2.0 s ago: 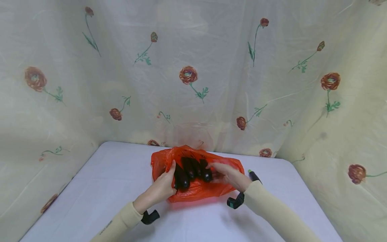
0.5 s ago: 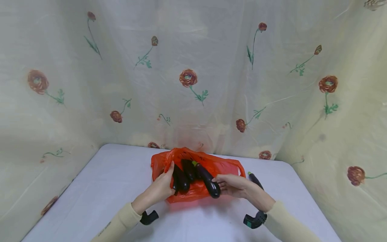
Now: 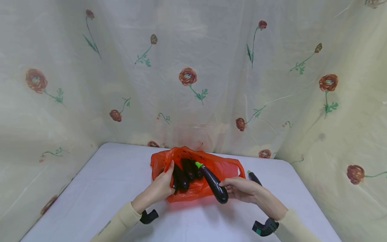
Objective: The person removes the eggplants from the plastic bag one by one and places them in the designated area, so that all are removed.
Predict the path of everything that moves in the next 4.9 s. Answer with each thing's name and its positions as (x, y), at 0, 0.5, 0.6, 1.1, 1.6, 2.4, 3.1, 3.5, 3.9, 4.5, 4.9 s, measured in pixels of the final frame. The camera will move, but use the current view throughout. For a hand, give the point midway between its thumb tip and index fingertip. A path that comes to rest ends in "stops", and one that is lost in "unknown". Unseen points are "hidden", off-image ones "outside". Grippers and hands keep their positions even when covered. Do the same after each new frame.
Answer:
dark purple eggplant: (213, 184) (222, 187) (223, 188) (237, 194) (245, 194) (267, 183) (273, 184) (273, 187) (273, 189) stops
right hand: (222, 180) (230, 184) (232, 185) (243, 191) (251, 192) (273, 185) (278, 184) (276, 187) stops

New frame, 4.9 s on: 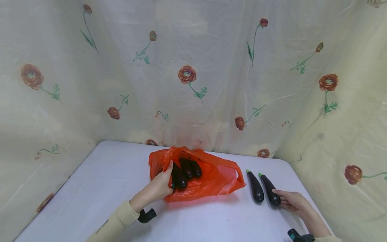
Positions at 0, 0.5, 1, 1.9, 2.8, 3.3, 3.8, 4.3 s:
right hand: (274, 188) (276, 188) (275, 188) (278, 186) (280, 178) (275, 172) (266, 164) (257, 159)

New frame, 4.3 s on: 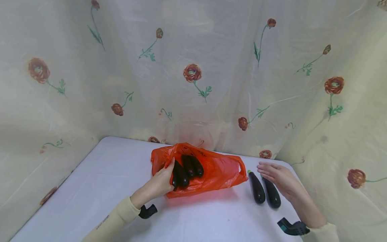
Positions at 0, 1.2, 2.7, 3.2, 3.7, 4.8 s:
right hand: (260, 160) (234, 152) (206, 156) (200, 160) stops

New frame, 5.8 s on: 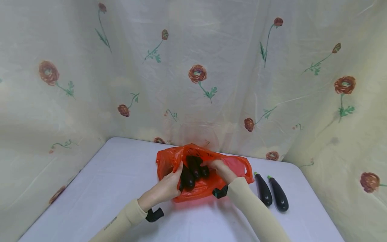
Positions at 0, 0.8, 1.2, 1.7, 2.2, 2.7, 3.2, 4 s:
right hand: (206, 161) (203, 159) (202, 158) (207, 162) (208, 161) (209, 163) (209, 166) (211, 171)

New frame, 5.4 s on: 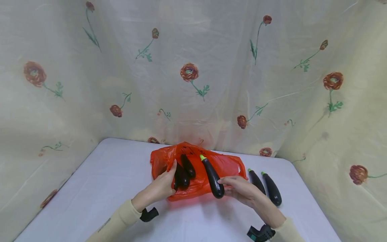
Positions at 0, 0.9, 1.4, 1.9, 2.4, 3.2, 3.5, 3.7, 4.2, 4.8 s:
dark purple eggplant: (213, 177) (239, 175) (257, 176) (274, 180) (284, 184) (289, 191) stops
right hand: (220, 177) (245, 176) (263, 179) (277, 182) (286, 187) (290, 191) stops

